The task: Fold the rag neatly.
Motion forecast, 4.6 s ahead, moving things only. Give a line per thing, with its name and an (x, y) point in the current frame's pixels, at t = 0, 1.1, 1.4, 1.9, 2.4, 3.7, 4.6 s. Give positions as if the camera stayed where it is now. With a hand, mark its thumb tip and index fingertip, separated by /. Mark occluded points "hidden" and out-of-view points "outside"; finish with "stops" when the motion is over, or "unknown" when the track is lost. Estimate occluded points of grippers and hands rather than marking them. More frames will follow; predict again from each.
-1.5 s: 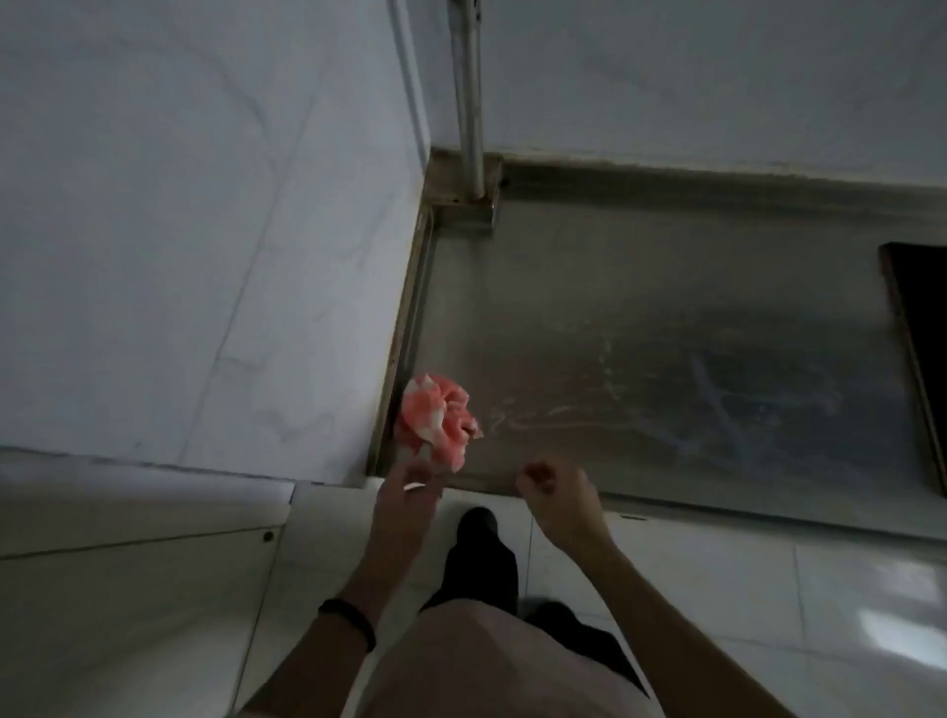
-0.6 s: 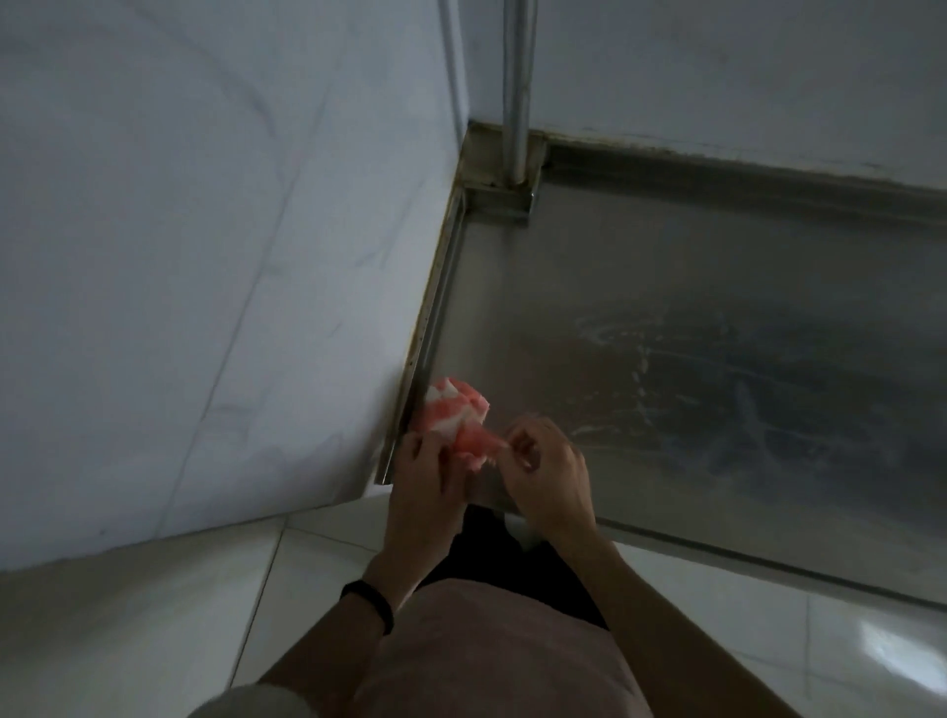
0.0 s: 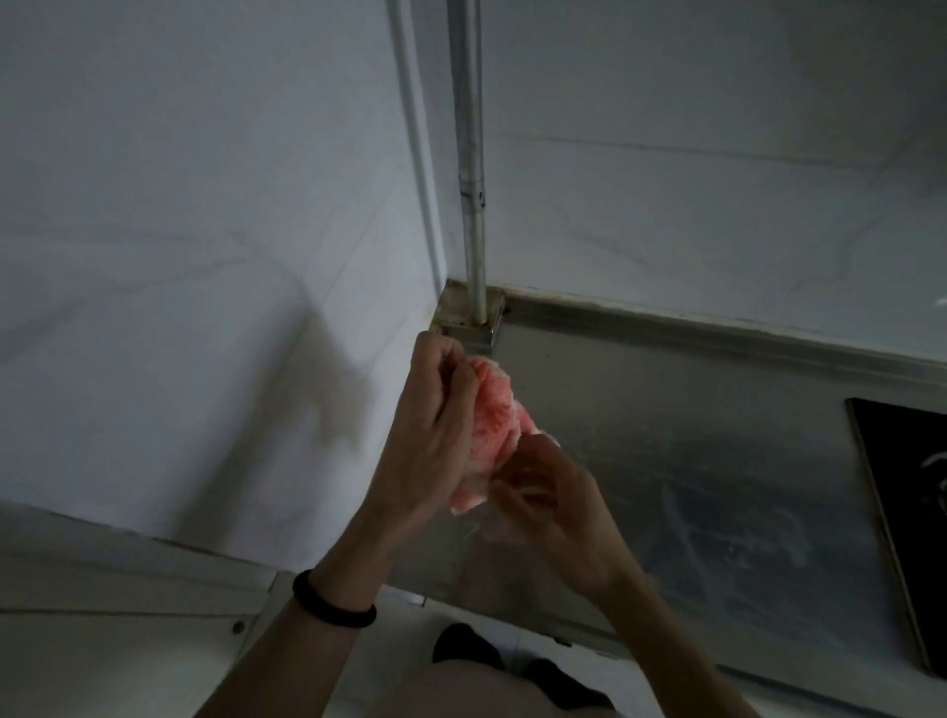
pink and white checkered rag: (493, 422) (624, 426) (615, 411) (605, 380) (614, 391) (595, 396) (566, 444)
left hand: (461, 363)/(468, 374) (569, 375)/(553, 374) (525, 330)/(544, 352) (544, 323)/(569, 348) (619, 315)/(659, 326) (527, 302)/(539, 300) (521, 430)/(566, 450)
right hand: (490, 480)/(493, 466) (700, 368)/(689, 378) (742, 355)/(721, 370) (714, 361)/(719, 363) (652, 313)/(645, 307) (667, 424)/(648, 421) (545, 507)/(525, 464)

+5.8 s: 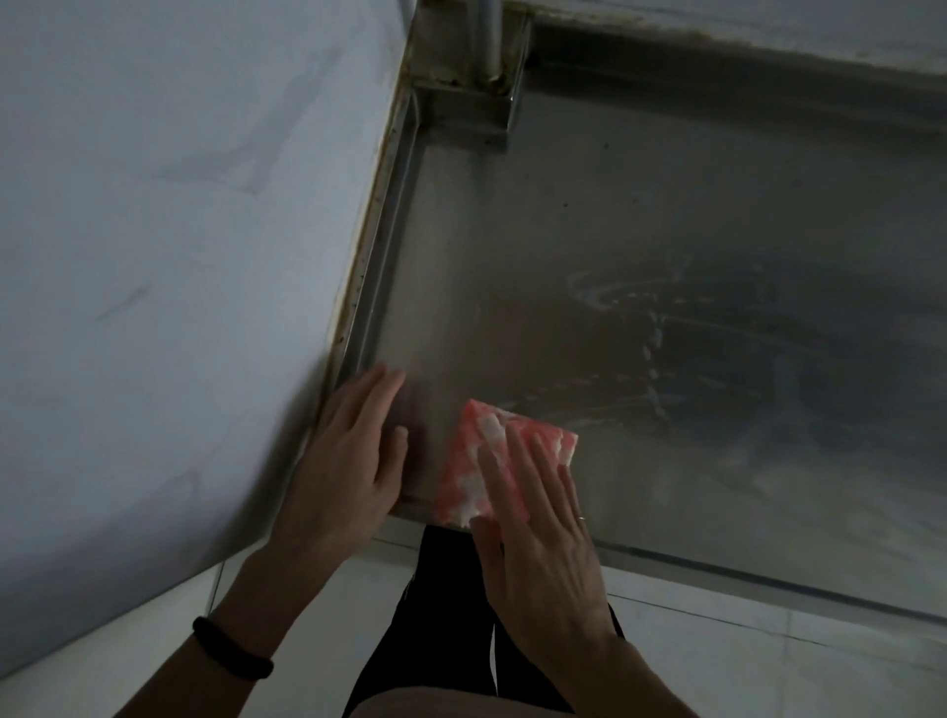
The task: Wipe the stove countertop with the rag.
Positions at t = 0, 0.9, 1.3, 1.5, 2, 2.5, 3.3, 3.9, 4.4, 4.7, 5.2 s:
pink and white checkered rag: (505, 466) (480, 369) (577, 475) (578, 480) (611, 262) (627, 160) (669, 185) (615, 497) (702, 301) (764, 162) (734, 492)
left hand: (401, 429)/(394, 369) (422, 373)/(411, 329) (474, 358)/(470, 309) (491, 322)/(483, 271) (490, 281)/(482, 230) (488, 281)/(481, 227) (487, 280)/(486, 222) (487, 280)/(486, 223) (597, 265)/(603, 199) (638, 255)/(636, 202) (636, 257)/(642, 198)
right hand: (488, 512)/(495, 446) (447, 409)/(457, 346) (563, 504)/(566, 441) (559, 492)/(572, 476) (562, 274)/(583, 219) (578, 174)/(600, 121) (626, 199)/(650, 147) (560, 524)/(583, 461) (650, 321)/(666, 268) (717, 180)/(727, 131) (691, 522)/(691, 458)

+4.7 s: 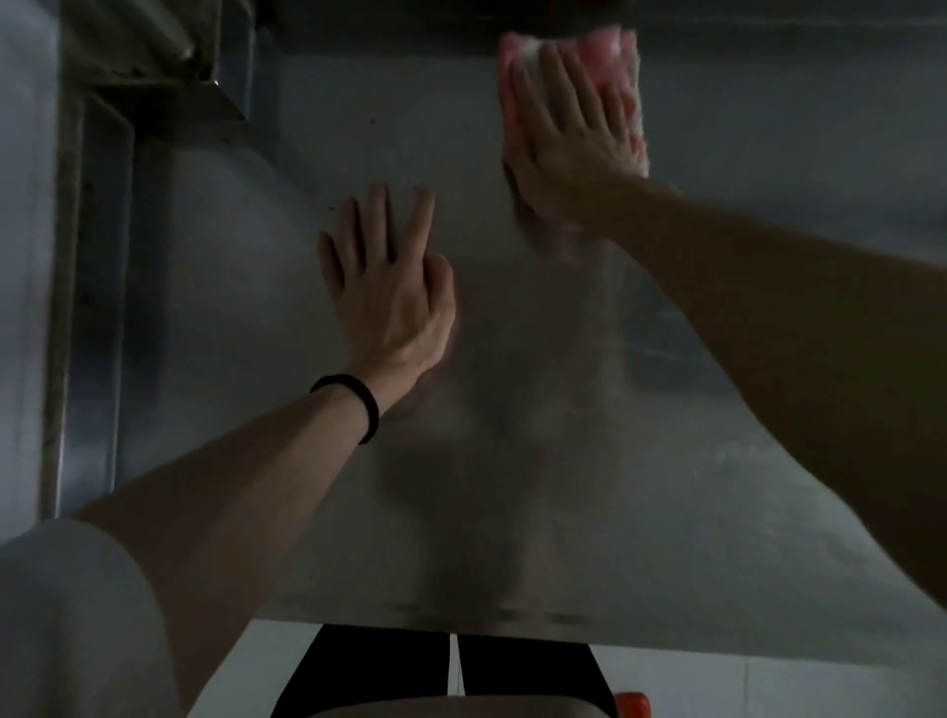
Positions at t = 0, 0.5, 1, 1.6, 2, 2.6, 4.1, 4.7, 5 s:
pink and white checkered rag: (573, 107) (566, 525) (608, 112) (591, 563) (609, 264) (483, 544) (703, 505) (718, 112) (687, 466)
left hand: (428, 257)/(416, 189) (430, 259)/(420, 184) (431, 258)/(420, 188) (432, 261)/(419, 184) (431, 260)/(422, 186) (431, 260)/(421, 185) (551, 278)/(551, 196) stops
right hand: (516, 142)/(526, 70) (517, 568)/(518, 491) (553, 149)/(569, 78) (535, 605)/(542, 524) (547, 286)/(568, 219) (419, 578)/(437, 501) (636, 532)/(644, 461) (648, 142)/(669, 70) (620, 501)/(643, 427)

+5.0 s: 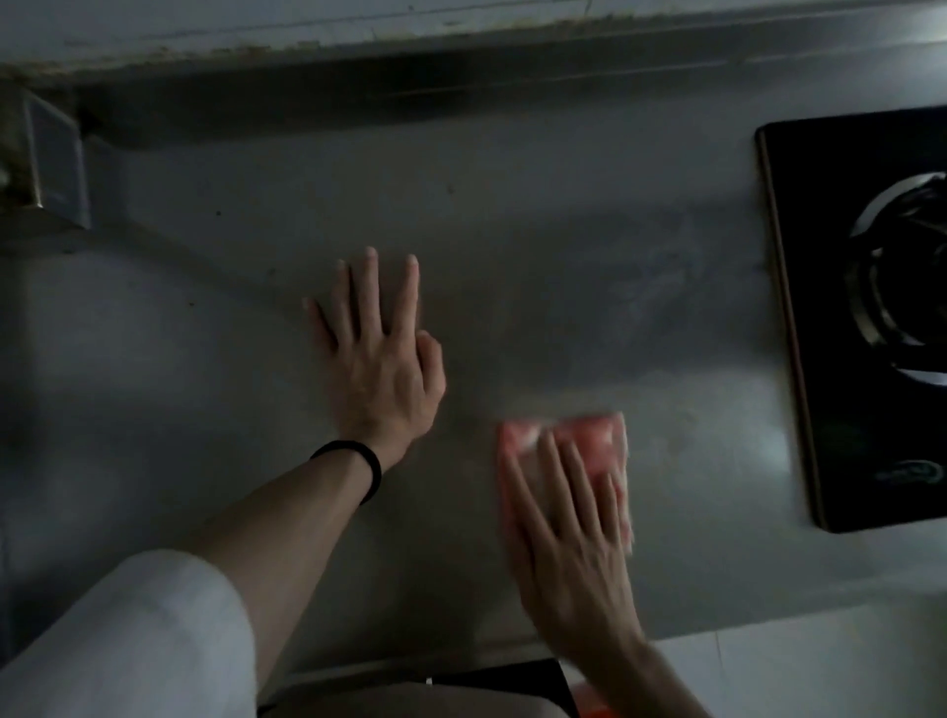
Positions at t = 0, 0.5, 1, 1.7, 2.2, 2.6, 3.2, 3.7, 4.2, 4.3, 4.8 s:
pink and white checkered rag: (565, 486) (575, 230) (550, 560) (568, 542) (692, 545) (672, 506) (638, 214) (629, 492) (666, 210) (669, 330) (705, 242)
left hand: (417, 334)/(401, 260) (415, 332)/(400, 260) (418, 335)/(403, 262) (416, 334)/(403, 261) (467, 316)/(458, 245) (522, 311)/(515, 248) stops
right hand: (514, 528)/(522, 457) (522, 258)/(530, 195) (487, 587)/(514, 518) (513, 579)/(524, 514) (638, 580)/(642, 507) (632, 557)/(614, 493) (588, 253)/(588, 180) (587, 552)/(572, 476) (612, 240)/(615, 177) (622, 373)/(628, 306) (652, 276)/(649, 214)

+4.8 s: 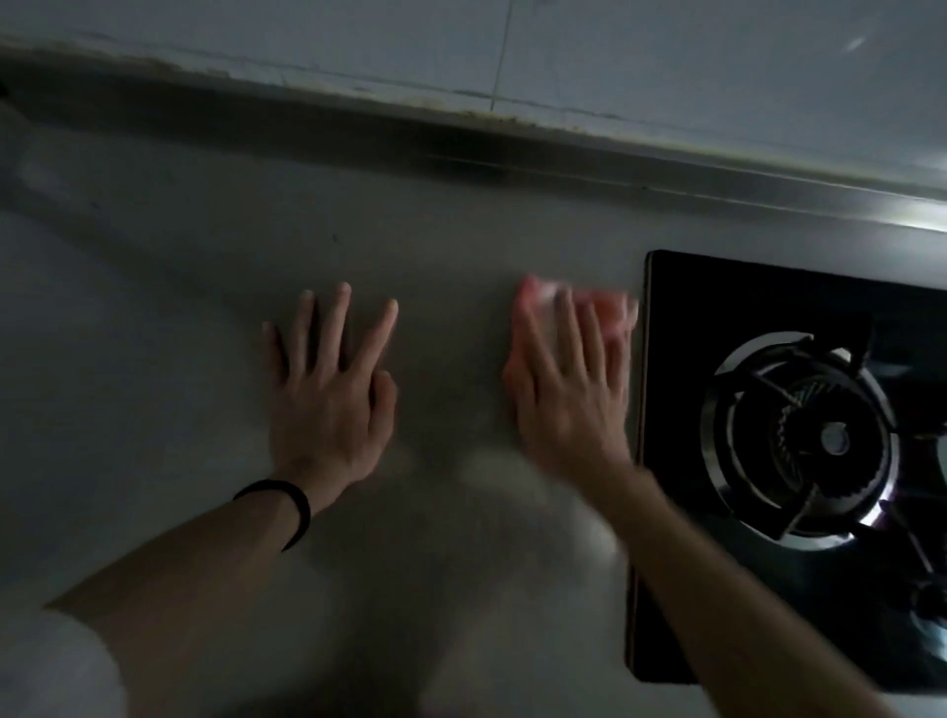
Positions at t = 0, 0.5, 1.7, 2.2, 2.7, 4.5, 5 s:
pink and white checkered rag: (573, 345) (590, 268) (447, 222) (588, 259) (470, 676) outside outside
left hand: (378, 370)/(382, 302) (377, 367)/(381, 301) (379, 373)/(380, 309) (379, 369)/(383, 302) (377, 371)/(386, 302) (541, 444)/(560, 371) (540, 434)/(558, 369)
right hand: (517, 365)/(529, 305) (540, 284)/(557, 226) (392, 254)/(393, 190) (535, 274)/(559, 219) (405, 711)/(429, 630) (471, 717)/(532, 670) outside

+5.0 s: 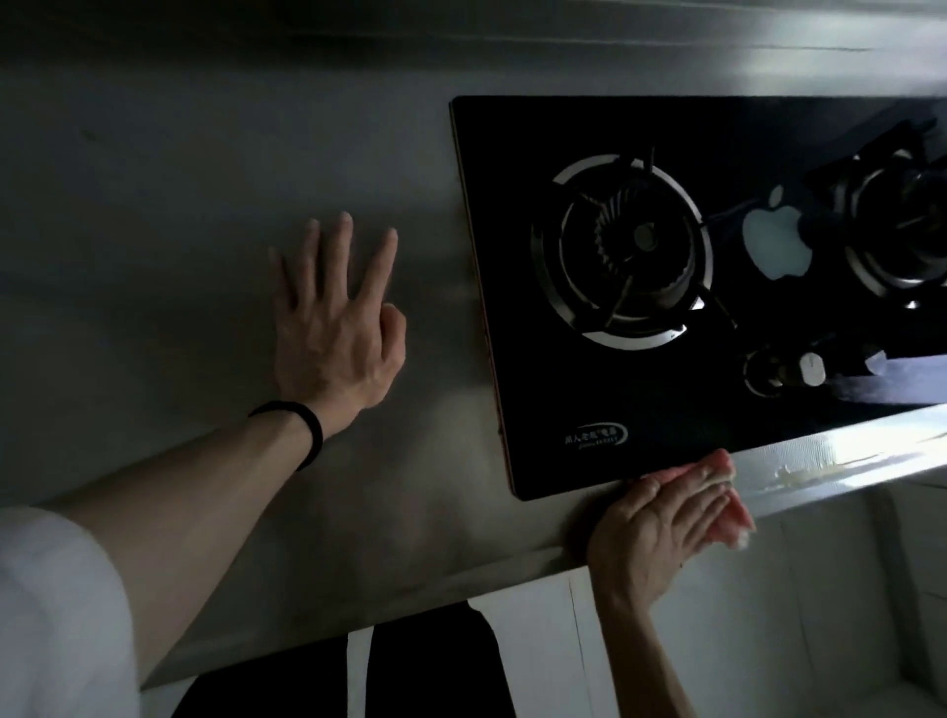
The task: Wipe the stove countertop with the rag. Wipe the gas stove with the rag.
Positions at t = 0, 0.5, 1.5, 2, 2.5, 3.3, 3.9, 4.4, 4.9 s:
pink and white checkered rag: (691, 503) (626, 485) (548, 473) (482, 143) (502, 355) (726, 373) (708, 393) (757, 246) (705, 127)
left hand: (381, 303)/(380, 232) (380, 304)/(381, 231) (384, 310)/(382, 231) (385, 307)/(381, 232) (382, 308)/(380, 233) (381, 305)/(379, 229) (461, 296)/(453, 235) stops
right hand: (886, 505)/(933, 456) (600, 502)/(617, 435) (493, 491)/(525, 423) (442, 174)/(484, 93) (457, 381)/(501, 319) (694, 379)/(735, 335) (675, 422)/(729, 358) (720, 278)/(748, 202) (691, 162)/(677, 93)

